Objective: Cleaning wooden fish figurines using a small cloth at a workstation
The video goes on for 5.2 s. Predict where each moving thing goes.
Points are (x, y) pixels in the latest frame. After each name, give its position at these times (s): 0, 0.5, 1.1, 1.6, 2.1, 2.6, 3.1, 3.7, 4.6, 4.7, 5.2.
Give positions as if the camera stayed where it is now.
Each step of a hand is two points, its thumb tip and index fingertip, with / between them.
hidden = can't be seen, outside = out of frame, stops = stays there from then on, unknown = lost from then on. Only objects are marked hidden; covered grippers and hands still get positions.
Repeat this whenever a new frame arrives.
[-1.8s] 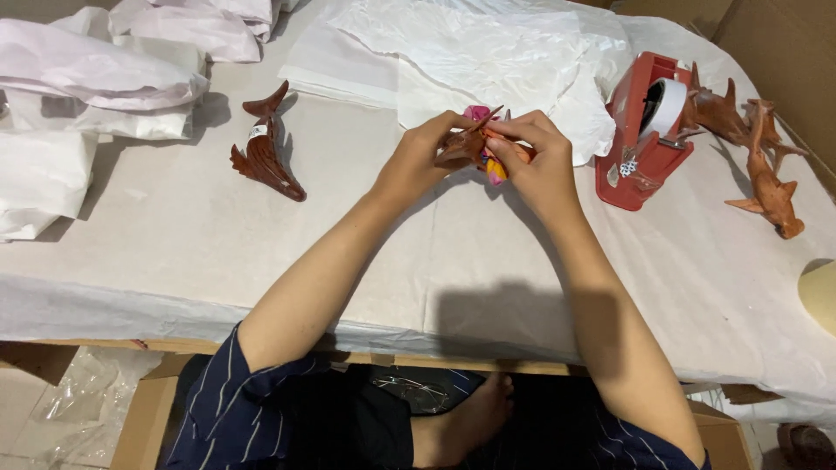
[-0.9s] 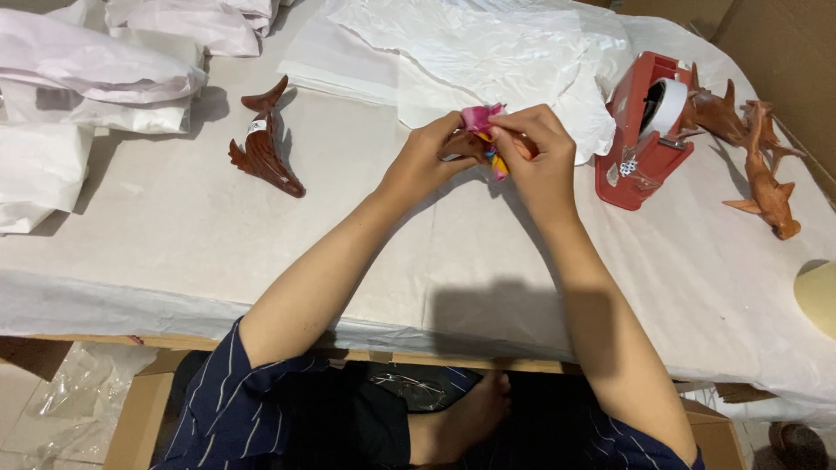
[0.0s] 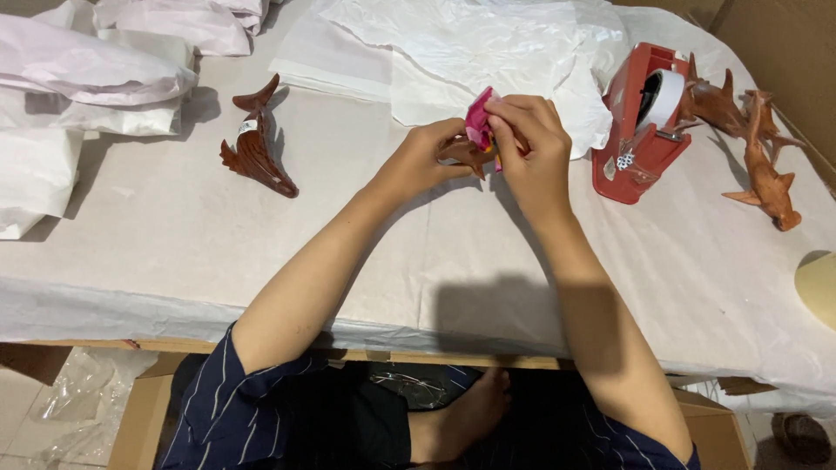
wooden hammerhead shark figurine: (472, 155) (480, 156) (471, 158) (472, 158) (474, 140) (441, 99) (456, 117) (439, 101) (443, 95) (445, 104) (455, 128)
small pink multicolored cloth: (483, 121) (518, 101) (487, 143) (502, 146) (510, 146) (551, 102) (490, 134) (491, 119) (525, 102) (522, 98) (482, 129)
left hand: (482, 183)/(490, 143) (482, 185)/(490, 146) (484, 189)/(491, 149) (479, 190)/(487, 150) (481, 144)/(476, 121) (429, 96)/(419, 79) (448, 102)/(446, 88) (415, 81)/(425, 78) (418, 78)/(430, 69) (425, 88)/(433, 74) (438, 104)/(459, 96)
right hand: (492, 117)/(487, 103) (528, 106)/(526, 83) (481, 143)/(473, 127) (489, 141)/(485, 134) (487, 134)/(483, 121) (549, 95)/(551, 77) (491, 120)/(485, 103) (488, 128)/(479, 114) (534, 95)/(534, 79) (534, 97)/(536, 71) (475, 133)/(471, 108)

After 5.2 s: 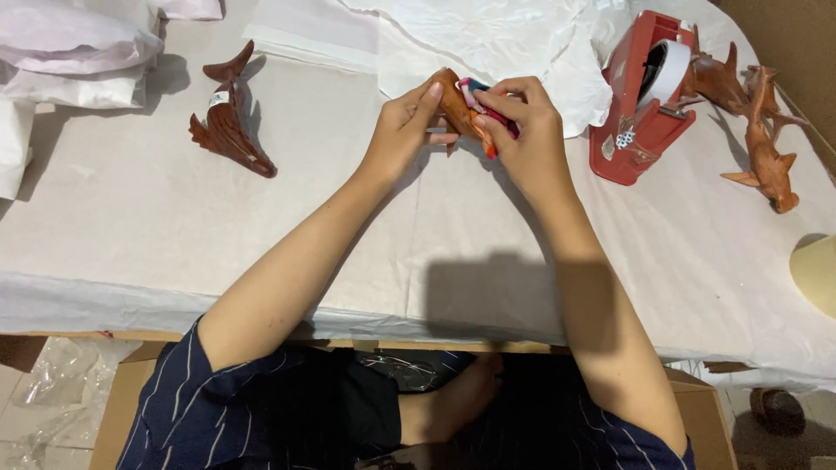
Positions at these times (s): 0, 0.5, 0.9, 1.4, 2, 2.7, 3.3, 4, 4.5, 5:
wooden hammerhead shark figurine: (457, 111) (470, 117) (480, 119) (524, 90) (519, 83) (513, 88) (500, 92) (518, 102) (516, 102) (493, 82)
small pink multicolored cloth: (486, 112) (496, 124) (515, 109) (573, 63) (603, 46) (561, 91) (554, 78) (594, 81) (586, 88) (525, 58)
left hand: (440, 85)/(462, 76) (473, 123)/(487, 85) (496, 151)/(504, 116) (495, 136)/(496, 98) (474, 117)/(487, 110) (472, 118)/(484, 112) (461, 115)/(468, 92) (476, 122)/(481, 122) (476, 125)/(492, 126) (469, 106)/(486, 110)
right hand: (479, 116)/(475, 89) (482, 114)/(485, 87) (504, 97)/(501, 83) (595, 61)/(610, 48) (617, 59)/(630, 32) (571, 71)/(560, 70) (549, 76)/(555, 47) (606, 64)/(603, 60) (598, 61)/(585, 74) (546, 96)/(529, 52)

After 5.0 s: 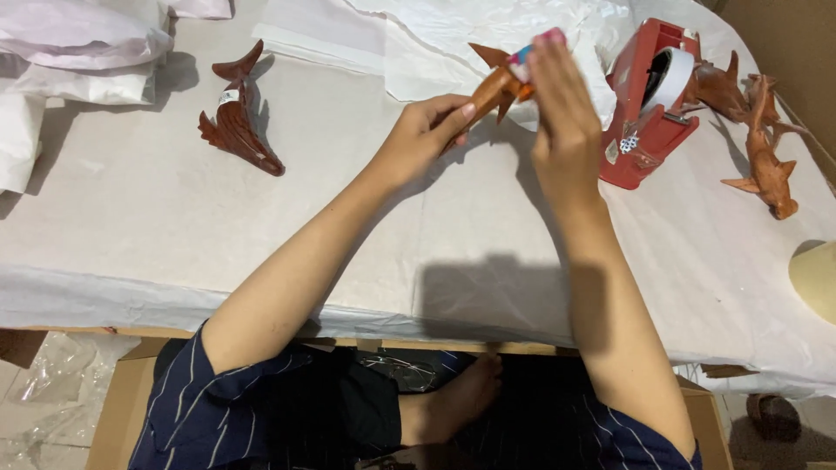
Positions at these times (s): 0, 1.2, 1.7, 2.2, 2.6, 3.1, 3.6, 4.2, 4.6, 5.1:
wooden hammerhead shark figurine: (496, 85) (510, 97) (504, 97) (513, 115) (488, 74) (491, 52) (478, 46) (486, 43) (474, 42) (435, 25)
small pink multicolored cloth: (529, 61) (562, 97) (561, 106) (563, 116) (610, 87) (552, 93) (480, 93) (479, 78) (475, 81) (454, 112)
left hand: (472, 108)/(489, 112) (469, 114)/(481, 106) (464, 113)/(475, 108) (474, 127)/(483, 135) (458, 103)/(474, 120) (470, 107)/(483, 94) (462, 104)/(468, 78) (466, 103)/(484, 78) (470, 101)/(481, 70) (438, 76)/(439, 47)
right hand: (549, 99)/(533, 56) (552, 98)/(566, 73) (551, 103)/(570, 73) (545, 110)/(555, 96) (604, 89)/(620, 52) (542, 90)/(554, 53) (486, 103)/(478, 86) (486, 95)/(483, 63) (481, 102)/(471, 76) (463, 115)/(449, 100)

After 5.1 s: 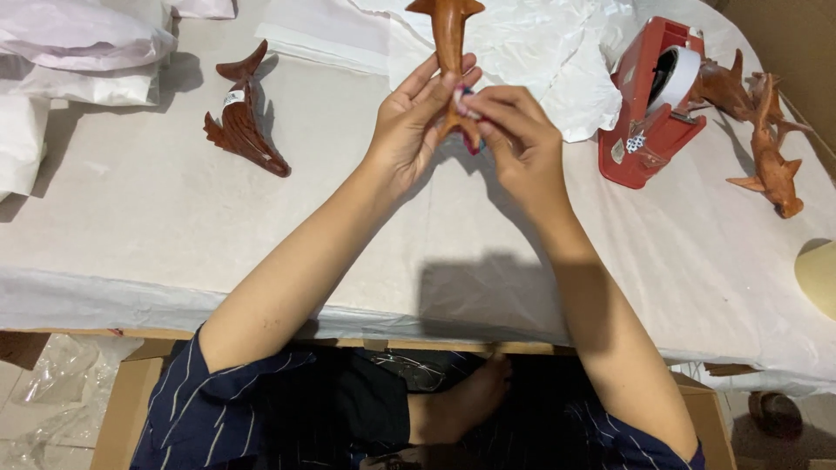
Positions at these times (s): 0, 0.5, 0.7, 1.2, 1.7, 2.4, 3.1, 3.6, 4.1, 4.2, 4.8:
wooden hammerhead shark figurine: (448, 29) (410, 29) (441, 50) (423, 58) (421, 52) (450, 53) (408, 58) (439, 74) (389, 59) (402, 65) (424, 64)
small pink multicolored cloth: (469, 117) (496, 99) (457, 103) (498, 128) (458, 110) (509, 129) (520, 122) (483, 145) (505, 107) (488, 108) (495, 130)
left hand: (451, 81)/(451, 51) (429, 67)/(420, 47) (459, 93)/(450, 66) (435, 73)/(445, 66) (439, 79)/(432, 67) (450, 90)/(461, 81) (436, 66)/(395, 39) (463, 96)/(433, 52) (412, 76)/(373, 46) (424, 84)/(394, 53) (426, 75)/(390, 66)
right hand: (478, 120)/(464, 105) (512, 96)/(501, 82) (475, 119)/(467, 87) (472, 119)/(475, 107) (468, 130)/(459, 102) (506, 112)/(506, 99) (517, 106)/(515, 95) (477, 141)/(471, 117) (500, 103)/(500, 77) (477, 115)/(475, 87) (479, 115)/(475, 106)

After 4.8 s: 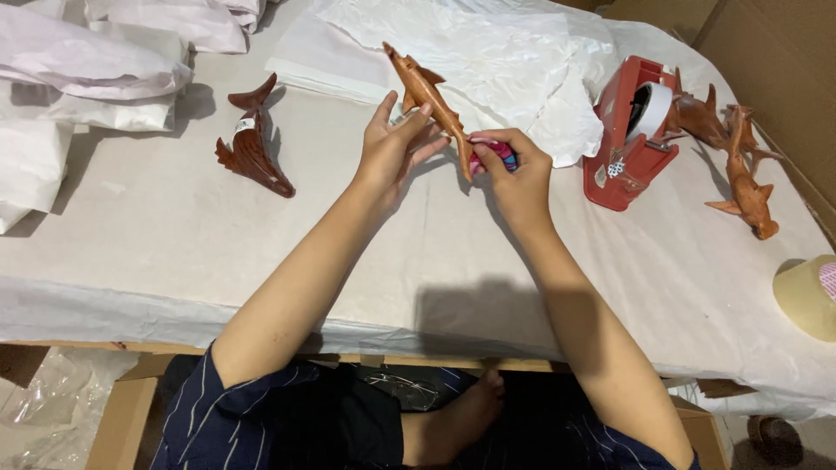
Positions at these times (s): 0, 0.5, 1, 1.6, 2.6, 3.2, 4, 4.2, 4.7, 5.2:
wooden hammerhead shark figurine: (426, 94) (412, 95) (421, 106) (383, 79) (442, 102) (465, 120) (433, 93) (446, 101) (458, 120) (486, 126)
small pink multicolored cloth: (492, 155) (491, 153) (467, 155) (485, 164) (447, 159) (488, 140) (462, 171) (496, 139) (460, 154) (525, 127)
left hand: (428, 104)/(394, 95) (426, 106)/(401, 93) (444, 118)/(401, 97) (399, 92)/(379, 82) (437, 121)/(430, 91) (467, 139)/(463, 116) (431, 115)/(436, 89) (442, 125)/(454, 102) (446, 126)/(462, 137) (478, 142)/(492, 115)
right hand: (478, 142)/(474, 133) (473, 141)/(472, 132) (463, 159)/(457, 132) (487, 163)/(476, 138) (459, 169)/(442, 156) (486, 148)/(488, 127) (479, 174)/(462, 169) (508, 144)/(495, 133) (463, 166)/(457, 149) (521, 130)/(528, 108)

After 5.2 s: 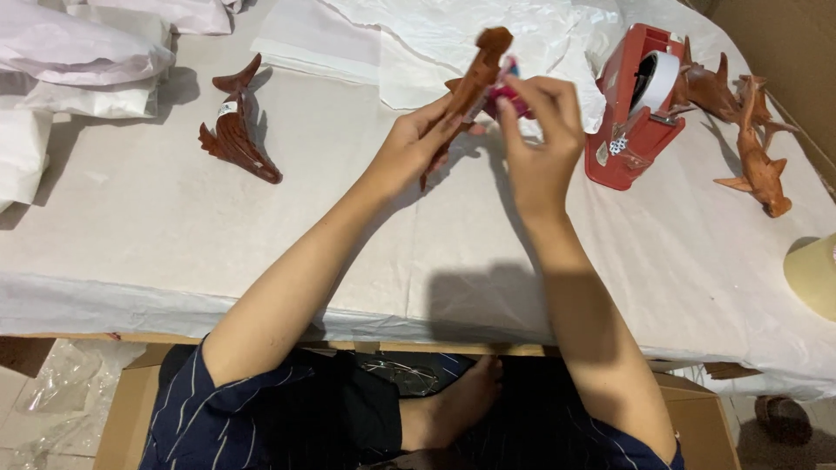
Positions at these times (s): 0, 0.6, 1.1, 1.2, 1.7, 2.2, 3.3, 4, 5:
wooden hammerhead shark figurine: (468, 97) (480, 82) (485, 87) (476, 81) (431, 59) (441, 77) (484, 109) (491, 117) (485, 117)
small pink multicolored cloth: (507, 95) (501, 114) (534, 102) (501, 106) (528, 99) (479, 122) (543, 90) (544, 93) (531, 109)
left hand: (459, 114)/(475, 86) (463, 119)/(464, 68) (468, 124)/(465, 76) (467, 121)/(461, 74) (433, 93)/(416, 53) (442, 103)/(430, 70) (469, 140)/(474, 97) (466, 141)/(481, 100) (422, 126)/(471, 107)
right hand: (503, 99)/(509, 74) (492, 108)/(504, 89) (524, 93)/(530, 79) (494, 110)/(496, 82) (526, 103)/(526, 80) (482, 122)/(473, 106) (528, 98)/(539, 72) (546, 87)/(545, 62) (532, 109)/(519, 93)

